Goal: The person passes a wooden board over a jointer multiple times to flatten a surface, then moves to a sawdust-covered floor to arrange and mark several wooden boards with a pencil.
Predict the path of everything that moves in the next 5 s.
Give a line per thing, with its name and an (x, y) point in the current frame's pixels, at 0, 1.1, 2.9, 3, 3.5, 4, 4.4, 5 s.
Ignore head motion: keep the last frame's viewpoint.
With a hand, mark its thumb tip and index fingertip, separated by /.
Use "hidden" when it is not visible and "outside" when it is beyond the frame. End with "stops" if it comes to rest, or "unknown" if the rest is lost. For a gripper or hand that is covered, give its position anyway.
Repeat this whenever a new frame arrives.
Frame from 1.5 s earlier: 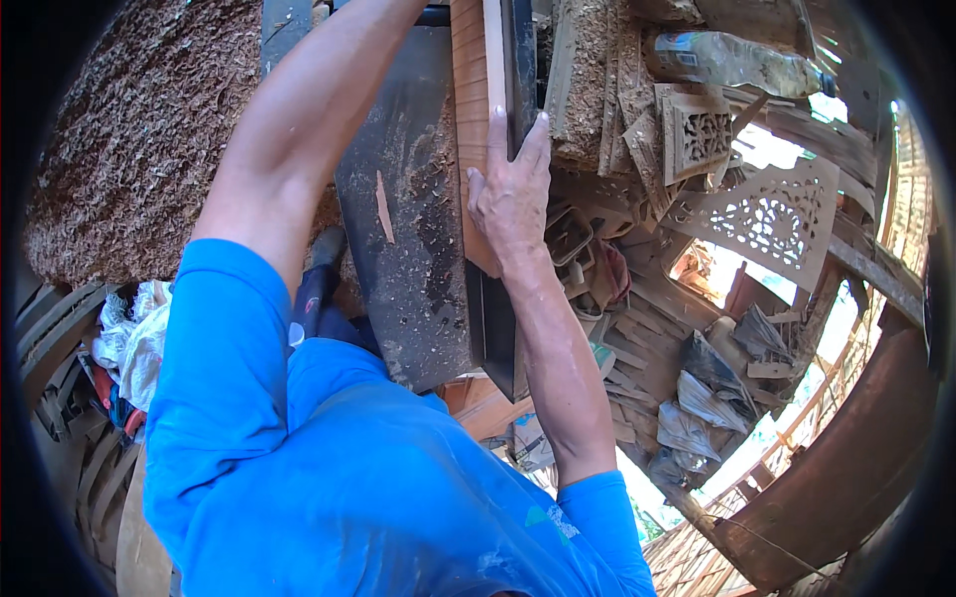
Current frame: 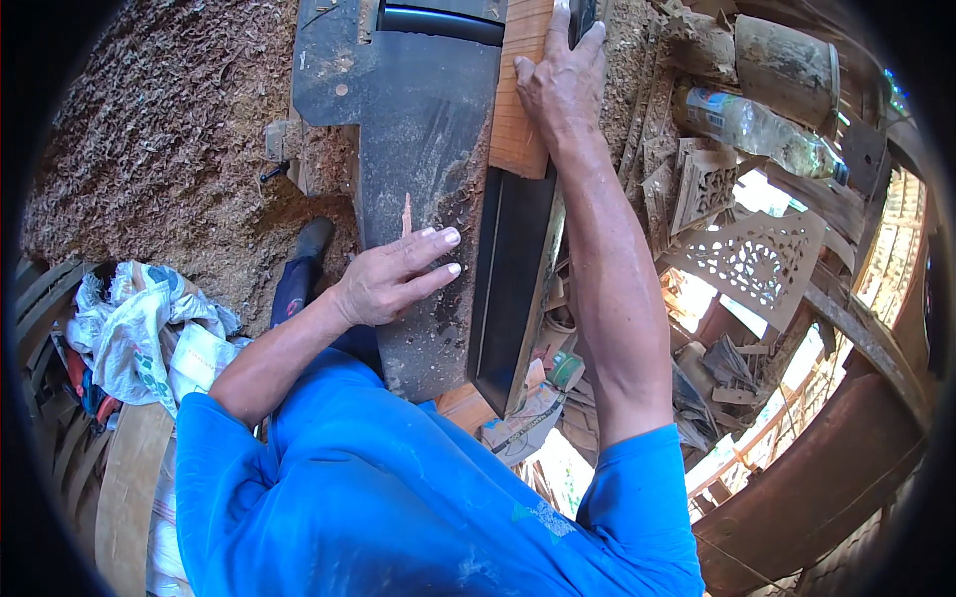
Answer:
narrow reddish wooden board: (530, 52) (537, 7) (600, 82) (524, 298) (549, 451) (499, 418) (483, 411) (475, 414)
left hand: (415, 289)/(454, 266) (426, 291)/(456, 271) (471, 334)/(480, 249) (508, 383)/(526, 212) (505, 491)/(511, 448) (514, 370)/(552, 355) (518, 368)/(551, 359) (526, 356)/(555, 348)
right hand: (528, 60)/(574, 4) outside (533, 359)/(591, 306) (482, 392)/(501, 356) (456, 494)/(500, 467) (460, 430)/(481, 439) (459, 420)/(474, 425) (462, 418)/(471, 420)

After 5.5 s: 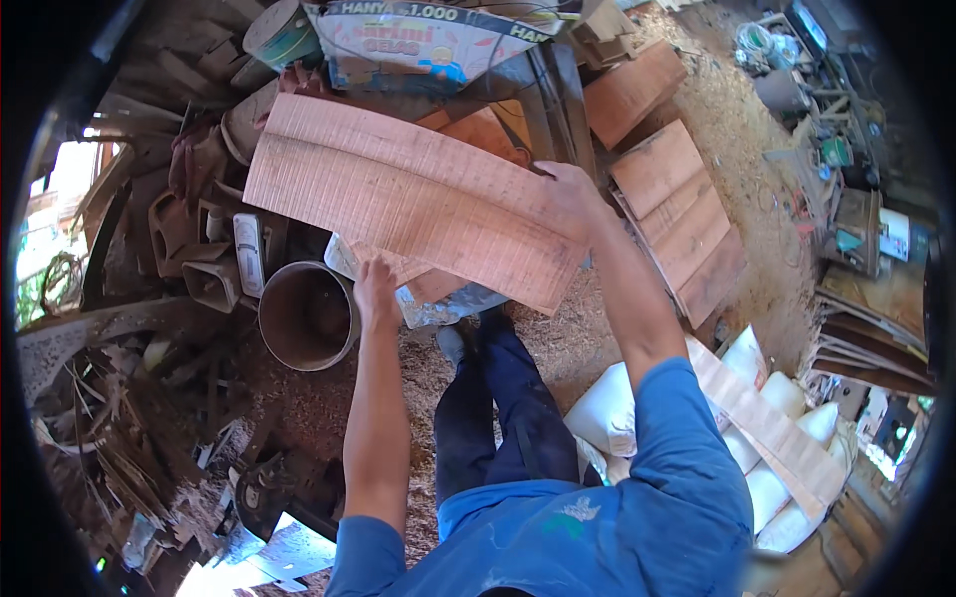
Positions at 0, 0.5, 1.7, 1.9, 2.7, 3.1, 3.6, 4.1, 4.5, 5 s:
saw-marked reddish wooden board: (406, 216) (412, 221) (412, 216) (411, 217) (386, 220) (386, 220) (385, 265) (396, 255) (394, 234) (401, 227)
broad reddish wooden board: hidden hidden hidden hidden hidden hidden (383, 206) (419, 176) (420, 166) (417, 165)
left hand: (384, 260)/(382, 252) (391, 238)/(385, 231) (411, 265)/(395, 257) (408, 254)/(392, 237) (436, 204)/(431, 185) (450, 250)/(447, 233) (398, 274)/(401, 260) (405, 268)/(405, 254) (400, 241)/(394, 240) (413, 225)/(393, 233)
right hand: (546, 181)/(542, 163) (554, 203)/(550, 180) (545, 189)/(547, 167) (523, 183)/(534, 164) (565, 174)/(575, 185) (541, 201)/(546, 203) (450, 217)/(464, 173) (467, 155)/(490, 148) (475, 148)/(490, 128) (466, 158)/(484, 132)

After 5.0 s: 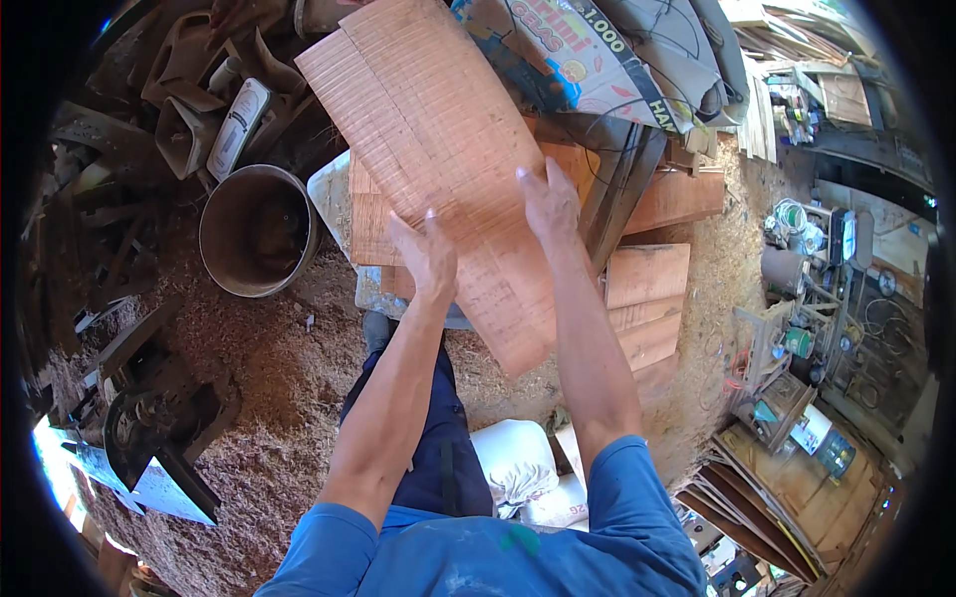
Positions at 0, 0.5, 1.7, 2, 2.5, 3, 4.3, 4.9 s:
saw-marked reddish wooden board: (411, 201) (410, 208) (444, 251) (444, 251) (444, 251) hidden hidden hidden
broad reddish wooden board: (471, 149) (468, 154) (511, 221) (511, 221) (511, 221) (511, 221) hidden hidden
dark stained wooden board: (654, 378) (654, 378) (654, 378) (654, 378) (654, 378) (654, 378) (618, 384) (617, 383)
left hand: (427, 209)/(397, 202) (414, 211)/(390, 200) (429, 355)/(429, 329) (513, 488)/(517, 478) (590, 484)/(587, 480) (595, 466)/(585, 468) (625, 238)/(625, 215) (625, 241)/(626, 218)
right hand: (521, 174)/(550, 159) (496, 184)/(527, 160) (505, 487)/(509, 473) (520, 498)/(522, 490) (544, 488)/(539, 482) (601, 451)/(594, 449) (622, 404)/(614, 409) (621, 403)/(614, 409)

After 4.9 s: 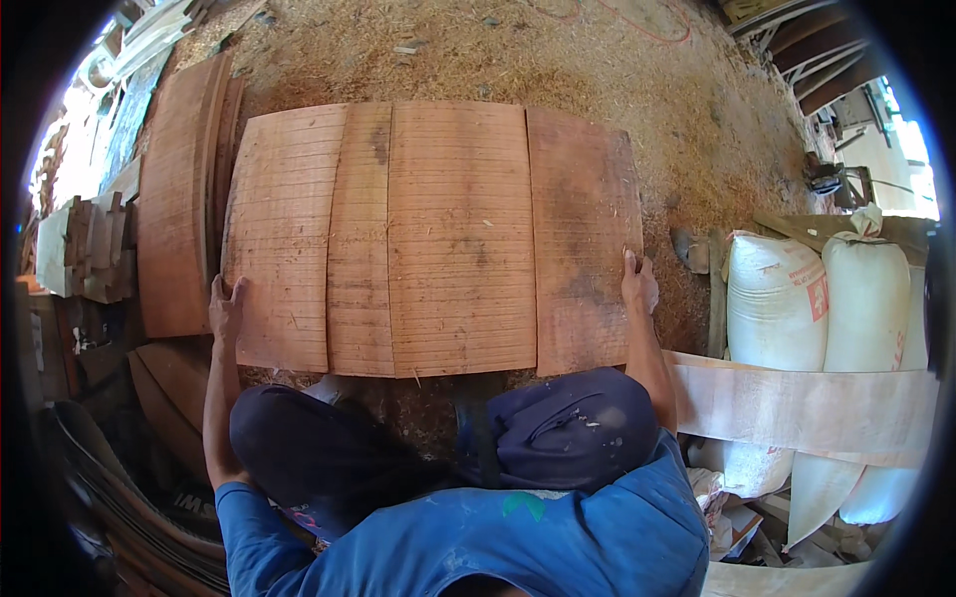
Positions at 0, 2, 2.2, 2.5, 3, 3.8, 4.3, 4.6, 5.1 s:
left hand: (243, 280)/(217, 274) (430, 420)/(426, 399) (424, 414)/(420, 393) (427, 412)/(423, 390) (435, 396)/(431, 382) (437, 381)/(441, 358) (426, 406)/(421, 390) (423, 406)/(420, 388) (430, 410)/(427, 393)

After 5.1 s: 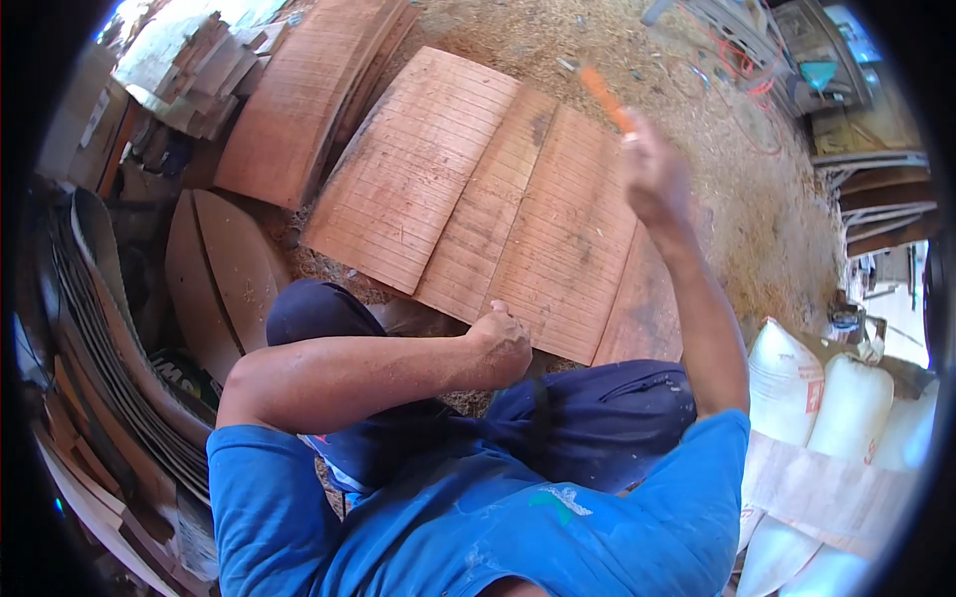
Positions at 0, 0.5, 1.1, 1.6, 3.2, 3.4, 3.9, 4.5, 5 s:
narrow wooden board with dark stain: (485, 201) (485, 201) (485, 201) (485, 201) (521, 222) (600, 221) (626, 262) (606, 255) (484, 185)
orange pencil: (606, 99) (557, 238) (569, 221) (637, 158) hidden hidden hidden hidden (547, 190)
left hand: (505, 364)/(503, 350) (501, 368)/(498, 354) (497, 376)/(495, 352) (466, 337)/(454, 323) (485, 322)/(491, 294) (472, 315)/(450, 295) (494, 312)/(473, 314) (499, 297)/(486, 305) (419, 292)/(421, 293)
right hand: (626, 148)/(620, 123) (564, 237)/(562, 239) (580, 215)/(572, 216) (639, 182)/(627, 172) (547, 226)/(522, 225) (610, 233)/(601, 235) (636, 281)/(632, 284) (618, 264)/(611, 272) (506, 193)/(514, 196)

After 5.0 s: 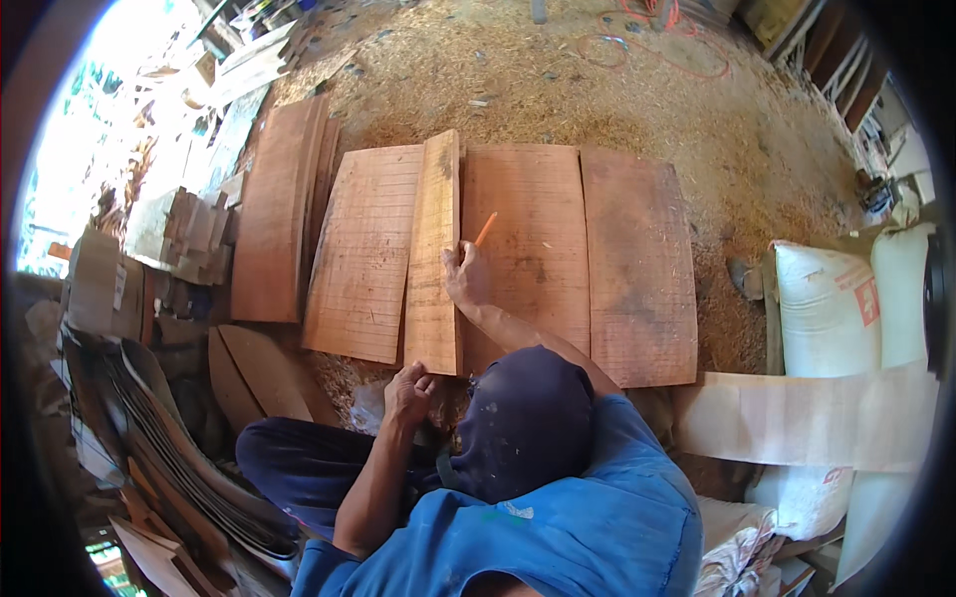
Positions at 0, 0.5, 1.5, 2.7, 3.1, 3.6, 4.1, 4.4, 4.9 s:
orange pencil: (484, 231) (445, 247) (707, 256) (629, 299) (511, 228) (422, 217) (712, 196) (874, 278) hidden
left hand: (413, 362)/(419, 362) (411, 376)/(407, 375) (432, 316)/(398, 296) (479, 305)/(441, 286) (478, 306)/(438, 288) (484, 311)/(446, 291) (477, 310)/(441, 287) (474, 305)/(440, 283) (488, 341)/(471, 318)
right hand: (446, 251)/(459, 249) (443, 281)/(454, 266) (679, 260)/(692, 263) (658, 320)/(632, 298) (542, 232)/(524, 225) (452, 203)/(429, 213) (726, 214)/(725, 203) (831, 294)/(812, 262) unknown

